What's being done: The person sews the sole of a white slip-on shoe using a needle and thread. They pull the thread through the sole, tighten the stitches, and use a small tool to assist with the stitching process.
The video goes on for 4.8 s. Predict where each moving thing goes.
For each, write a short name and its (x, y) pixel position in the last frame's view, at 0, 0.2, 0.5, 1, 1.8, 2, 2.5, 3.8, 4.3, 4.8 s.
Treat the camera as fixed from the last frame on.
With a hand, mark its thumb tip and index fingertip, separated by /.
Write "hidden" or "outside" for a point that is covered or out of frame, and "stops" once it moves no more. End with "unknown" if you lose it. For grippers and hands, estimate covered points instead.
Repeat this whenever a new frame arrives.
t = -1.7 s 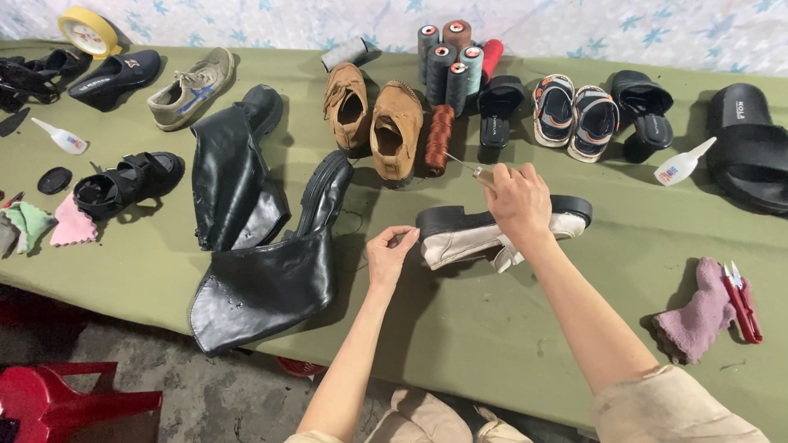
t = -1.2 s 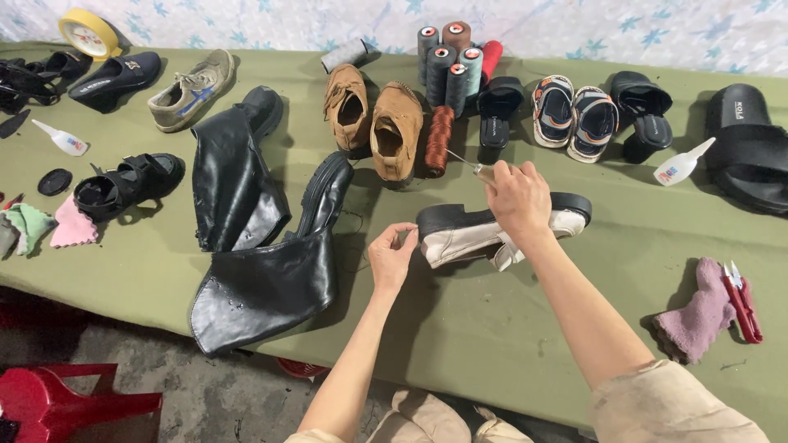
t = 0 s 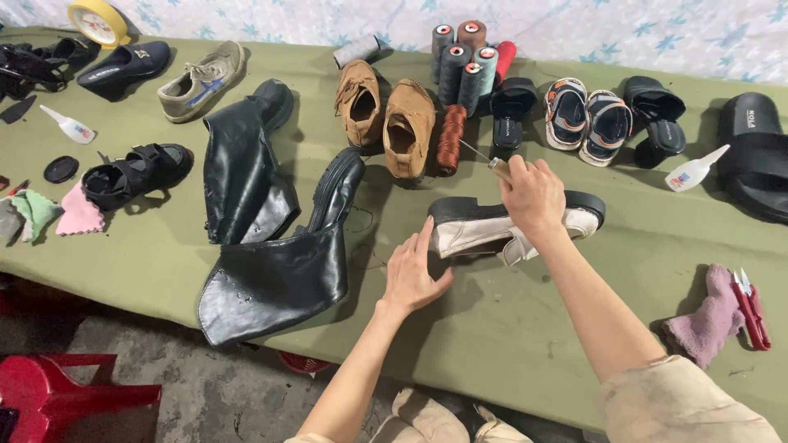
white slip-on shoe with black sole: (513, 229) (515, 229) (523, 232) (524, 274) (521, 276) (520, 275) (520, 275) (528, 260) (529, 266) (525, 287)
wooden-handled stitching awl: (500, 169) (501, 168) (530, 187) (522, 269) (479, 255) (478, 255) (477, 253) hidden hidden hidden
left hand: (450, 270)/(430, 218) (450, 252)/(430, 218) (443, 219)/(440, 211) (449, 232)/(445, 228) (451, 231)/(448, 227) (451, 231)/(447, 226) (450, 231)/(445, 225) (452, 239)/(447, 235) (450, 240)/(449, 237) (438, 292)/(436, 259)
right hand: (505, 177)/(516, 181) (504, 176)/(516, 182) (521, 200)/(532, 209) (529, 290)/(525, 269) (487, 270)/(488, 265) (486, 269)/(488, 265) (487, 270)/(488, 264) (468, 248)/(471, 256) (466, 251)/(474, 257) (457, 307)/(469, 297)

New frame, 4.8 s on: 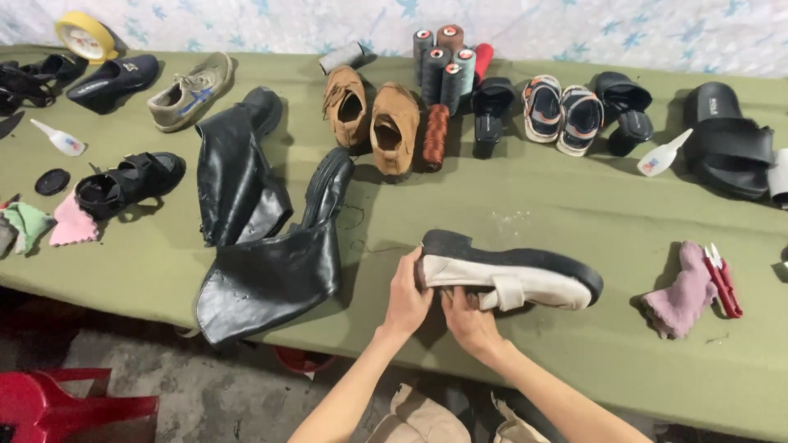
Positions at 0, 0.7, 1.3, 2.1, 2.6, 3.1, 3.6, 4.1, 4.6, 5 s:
white slip-on shoe with black sole: (508, 273) (533, 265) (534, 259) (531, 259) (531, 263) (522, 258) (523, 257) (522, 258) (522, 249) (520, 240)
thin dark sewing thread: (379, 250) (451, 247) (461, 232) (454, 234) (456, 234) (433, 240) (425, 261) (438, 254) (433, 251) (438, 256)
left hand: (427, 281)/(424, 250) (449, 253)/(449, 246) (456, 231)/(458, 230) (450, 234)/(445, 233) (449, 233)/(445, 233) (431, 239)/(429, 236) (439, 239)/(438, 237) (421, 255)/(421, 256) (422, 246)/(427, 240) (424, 246)/(429, 233)
right hand: (447, 297)/(457, 287) (486, 294)/(489, 298) (493, 290)/(490, 284) (478, 292)/(481, 272) (467, 292)/(479, 268) (463, 290)/(469, 284) (467, 285)/(470, 273) (464, 290)/(470, 281) (462, 271)/(463, 284) (466, 258)/(473, 262)

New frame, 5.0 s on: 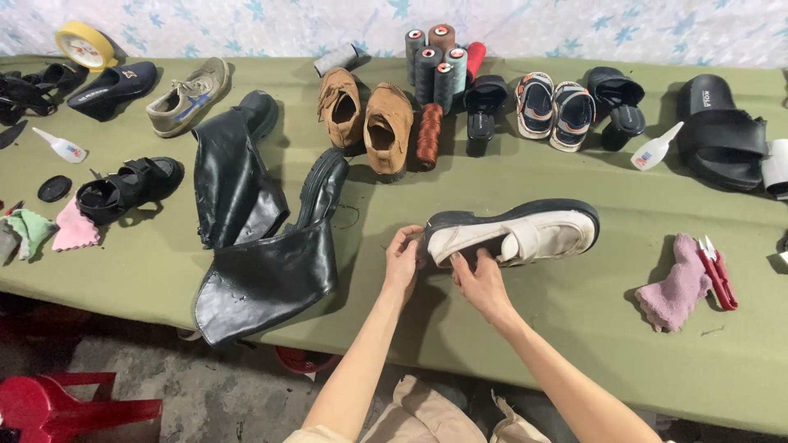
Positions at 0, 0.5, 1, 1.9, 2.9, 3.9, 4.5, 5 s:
white slip-on shoe with black sole: (511, 235) (510, 227) (510, 223) (524, 246) (527, 256) (526, 256) (506, 235) (502, 247)
wooden-handled stitching awl: hidden hidden hidden (471, 229) (472, 236) (473, 241) (457, 244) (447, 270)
thin dark sewing thread: (421, 252) (445, 263) (472, 260) (472, 260) (472, 260) (472, 260) hidden hidden
left hand: (418, 243)/(422, 230) (420, 235)/(428, 216) (454, 222)/(433, 213) (452, 223)/(445, 216) (454, 223)/(451, 214) (451, 225)/(448, 214) (424, 227)/(419, 211) (419, 250)/(414, 239)
right hand: (457, 255)/(466, 259) (448, 248)/(471, 235) (452, 226)/(465, 219) (472, 227)/(471, 233) (472, 236)/(477, 239) (475, 251)/(482, 245) (451, 257)/(460, 240) (436, 278)/(451, 266)

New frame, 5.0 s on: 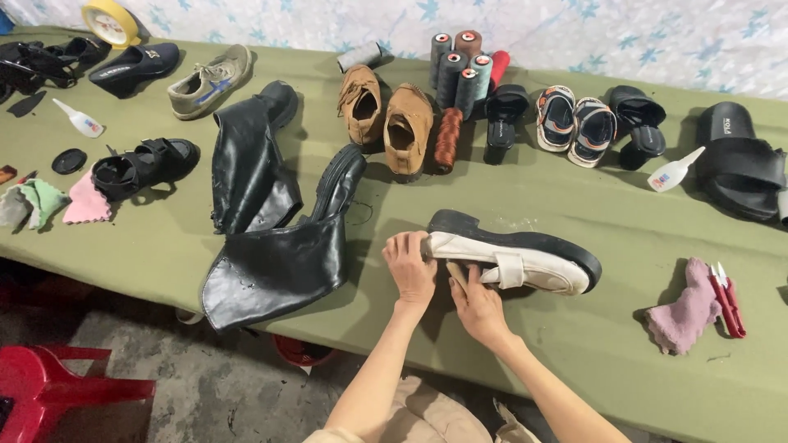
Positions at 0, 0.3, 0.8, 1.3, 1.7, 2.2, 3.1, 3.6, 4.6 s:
white slip-on shoe with black sole: (513, 255) (513, 256) (515, 254) (516, 253) (517, 253) (519, 254) (517, 254) (511, 249) (494, 269)
wooden-handled stitching awl: (457, 273) (461, 276) (461, 271) (465, 274) (467, 270) (467, 276) (471, 286) (484, 266) (471, 259)
right hand: (446, 280)/(460, 269) (450, 284)/(462, 271) (457, 274)/(461, 289) (463, 278)/(460, 287) (464, 282)/(477, 280) (464, 280)/(466, 294) (469, 300)/(483, 284) (484, 282)/(492, 293) (472, 264)/(477, 271)

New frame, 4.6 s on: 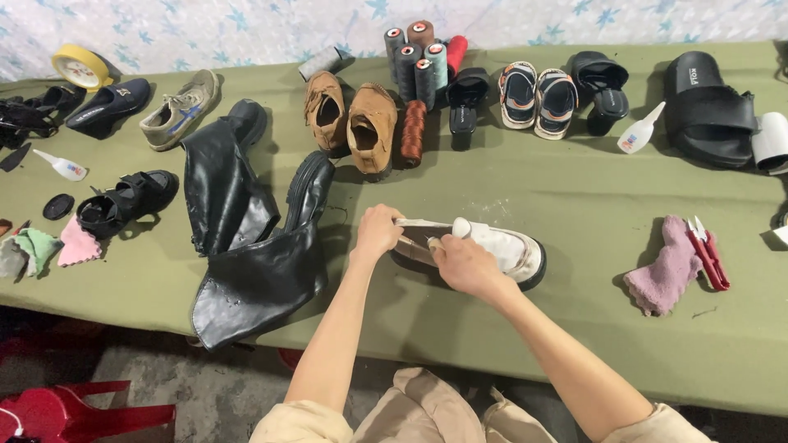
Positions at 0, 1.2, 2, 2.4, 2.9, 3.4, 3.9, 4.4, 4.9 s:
wooden-handled stitching awl: (436, 246) (434, 249) (550, 212) (586, 218) stops
left hand: (400, 229)/(405, 220) (399, 228)/(405, 223) (403, 231)/(403, 234) (412, 241)/(409, 245) (412, 242)/(409, 245) (408, 240)/(412, 231) (410, 233)/(420, 241) (432, 238)/(426, 235) (425, 233)/(424, 237)
right hand: (439, 251)/(447, 257) (441, 258)/(441, 250) (547, 219)/(549, 194) (443, 250)/(442, 248) (427, 247)/(429, 244) (429, 242)/(432, 241) (433, 242)/(438, 233) (429, 248)/(434, 242) (426, 255)/(433, 250)

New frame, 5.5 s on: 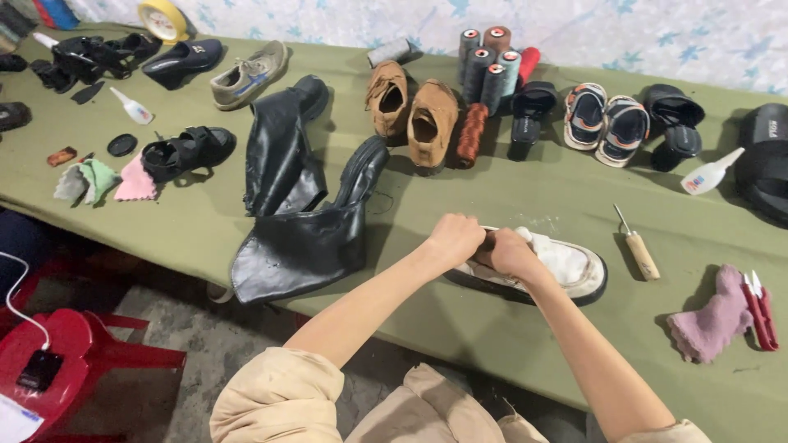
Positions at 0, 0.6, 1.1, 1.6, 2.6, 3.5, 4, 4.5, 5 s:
white slip-on shoe with black sole: (529, 266) (530, 263) (530, 262) (527, 264) (517, 262) stops
left hand: (469, 238)/(468, 243) (467, 238)/(472, 238) (463, 237)/(468, 236) (468, 236)/(465, 236) (459, 235)/(458, 234) (447, 230)/(452, 234) (452, 227)/(447, 235) (451, 230)/(452, 233) (448, 234)/(450, 242)
right hand: (474, 256)/(480, 251) (479, 239)/(484, 239) (476, 239)/(481, 237) (476, 242)/(477, 240) (462, 244)/(461, 236) (460, 241)/(462, 235) (465, 239)/(462, 233) (465, 237)/(466, 233) (462, 238)/(468, 237)

